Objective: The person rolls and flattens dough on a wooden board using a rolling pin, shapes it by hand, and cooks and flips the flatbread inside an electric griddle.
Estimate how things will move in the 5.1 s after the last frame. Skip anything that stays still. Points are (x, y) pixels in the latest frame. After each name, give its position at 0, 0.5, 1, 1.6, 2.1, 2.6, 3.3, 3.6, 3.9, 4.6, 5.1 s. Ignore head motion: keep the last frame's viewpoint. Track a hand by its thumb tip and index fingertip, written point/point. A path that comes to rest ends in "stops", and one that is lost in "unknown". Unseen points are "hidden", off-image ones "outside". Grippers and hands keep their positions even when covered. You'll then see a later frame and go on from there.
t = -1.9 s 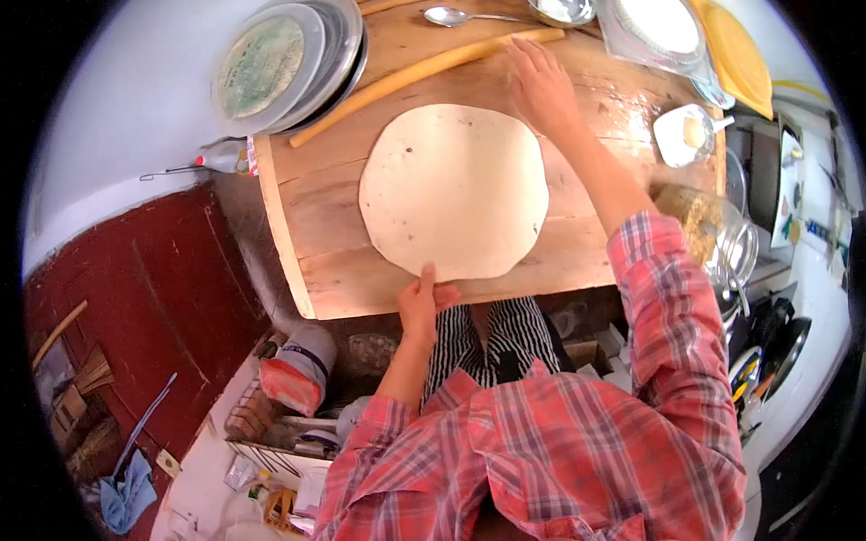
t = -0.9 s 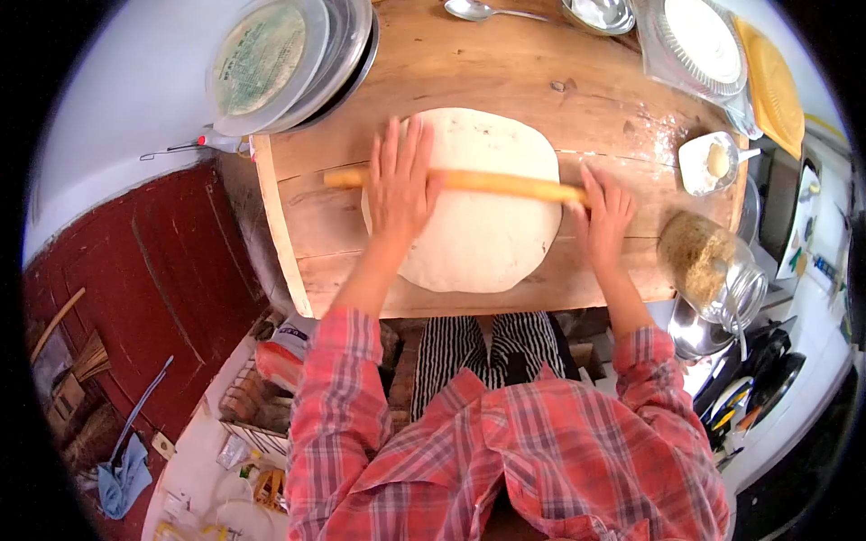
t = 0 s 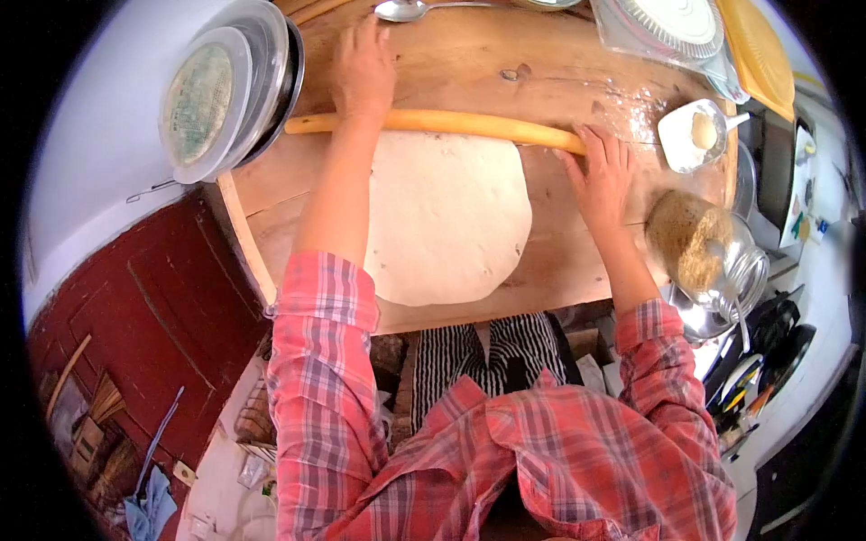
long wooden rolling pin: (444, 122) (424, 239) (413, 310) (481, 121) (476, 61) hidden hidden hidden hidden hidden hidden
round sheet of raw dough: (441, 216) (433, 199) (440, 187) (440, 187) (440, 187) (440, 187) hidden hidden hidden hidden hidden
left hand: (395, 35)/(375, 11) (352, 235)/(327, 208) (362, 319)/(343, 302) (360, 387)/(343, 382) (435, 414)/(431, 414) (483, 466)/(476, 467) (568, 483)/(574, 477) (578, 474)/(587, 467) (565, 477)/(572, 471) (516, 493)/(514, 491) (458, 479)/(475, 487)
right hand: (563, 152)/(579, 125) (541, 268)/(546, 242) (527, 323)/(523, 306) (586, 193)/(592, 175) (524, 102)/(519, 73) (411, 275)/(421, 257) (456, 449)/(455, 442) (470, 479)/(466, 473) (468, 482)/(464, 479) (462, 467)/(464, 463) (453, 487)/(452, 481)

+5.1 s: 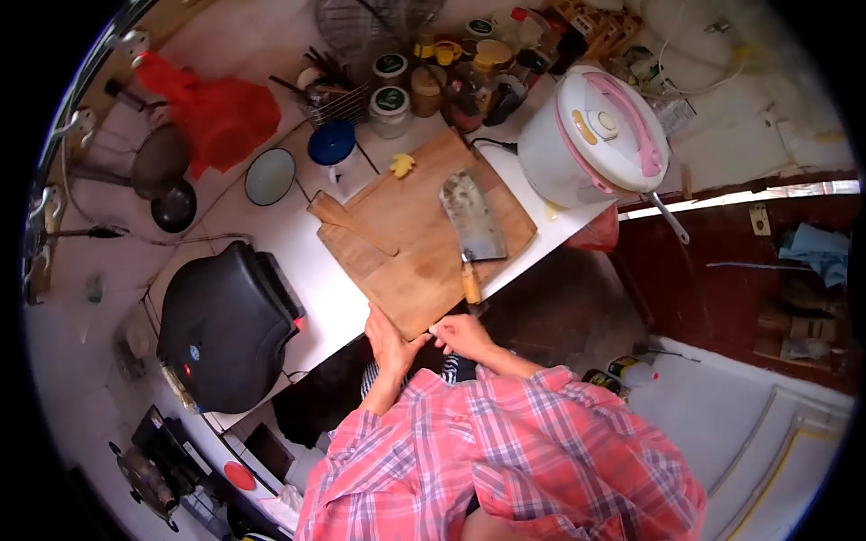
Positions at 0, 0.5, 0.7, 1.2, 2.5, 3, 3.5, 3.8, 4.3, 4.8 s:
wooden cutting board: (426, 233) (428, 230) (416, 225) stops
cleaver with wooden handle: (471, 227) (472, 225) (478, 226) (480, 186) stops
dark wooden chopstick: hidden hidden hidden hidden (397, 129) (407, 242) (397, 239) (404, 233) (430, 226) (395, 234)
dark wooden chopstick: hidden hidden hidden hidden (433, 138) (418, 244) (416, 243) (436, 231) (440, 274) (434, 234)
left hand: (427, 335)/(375, 302) (421, 332)/(384, 290) (396, 327)/(368, 288) (395, 328)/(365, 289) (374, 273)/(364, 263) (381, 251)/(375, 234) (413, 254)/(402, 261) (415, 254)/(410, 261) (440, 286)/(450, 288) (411, 258)/(407, 263)
right hand: (432, 329)/(435, 330) (462, 277)/(479, 268) (479, 277)/(493, 266) (491, 230)/(500, 219) (387, 58)/(395, 62) (379, 199)/(389, 201) (420, 262)/(430, 258) (441, 253)/(449, 250) (443, 263)/(434, 276) (549, 337)/(556, 343)

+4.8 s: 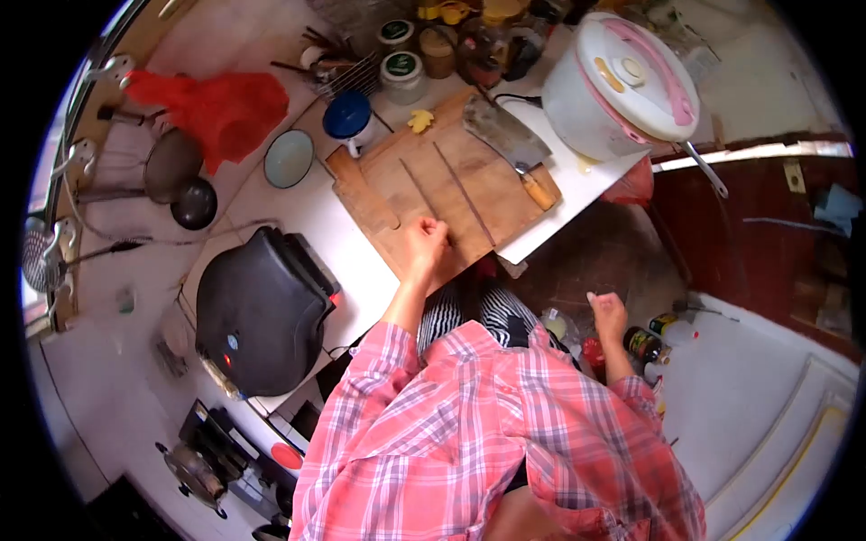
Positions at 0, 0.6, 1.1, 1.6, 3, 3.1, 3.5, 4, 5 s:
dark wooden chopstick: (464, 195) (464, 195) (464, 195) (464, 195) (464, 195) (464, 195) (464, 195) (460, 189) (447, 204)
left hand: (443, 222)/(439, 228) (455, 221)/(450, 235) (596, 240)/(593, 257) (604, 239)/(601, 256) (495, 322)/(500, 344) (475, 340)/(482, 361) (439, 376)/(452, 388) (415, 375)/(429, 387) (339, 410)/(354, 419)
right hand: (590, 296)/(598, 302) (660, 220)/(662, 228) (659, 142)/(650, 142) (635, 113)/(628, 108) (622, 250)/(619, 249) (609, 257)/(604, 253) (543, 266)/(538, 265) (475, 223)/(488, 218) (339, 313)/(352, 309)

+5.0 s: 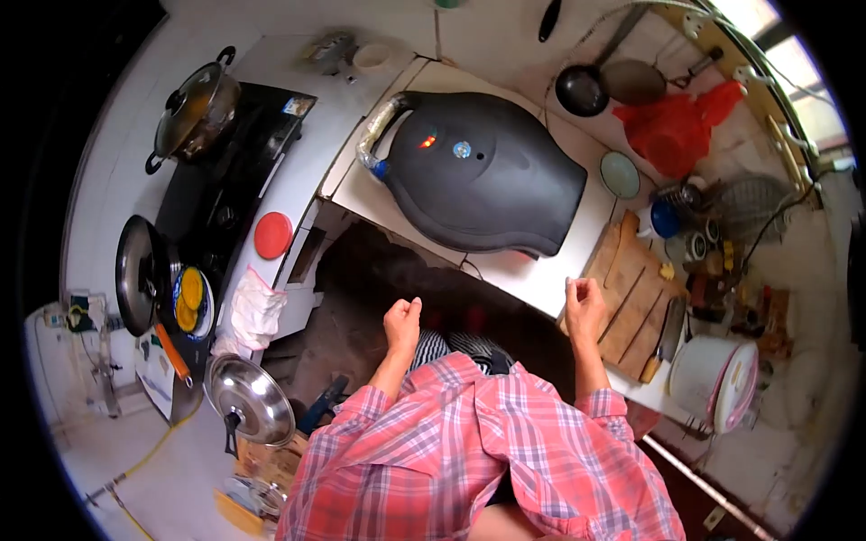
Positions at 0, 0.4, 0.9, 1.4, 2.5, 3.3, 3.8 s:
black electric griddle lid: (480, 173) (480, 173) (480, 173) (480, 173) (490, 176) (487, 170) (519, 162)
left hand: (417, 297)/(413, 317) (413, 284)/(409, 302) (332, 249)/(331, 268) (309, 252)/(306, 270) (305, 254)/(302, 271) (309, 228)/(305, 245) (365, 168)/(358, 183)
right hand: (569, 279)/(574, 289) (534, 220)/(544, 232) (406, 163)/(409, 162) (358, 156)/(369, 134) (360, 144)/(368, 130) (359, 141)/(363, 110) (429, 62)/(482, 24)

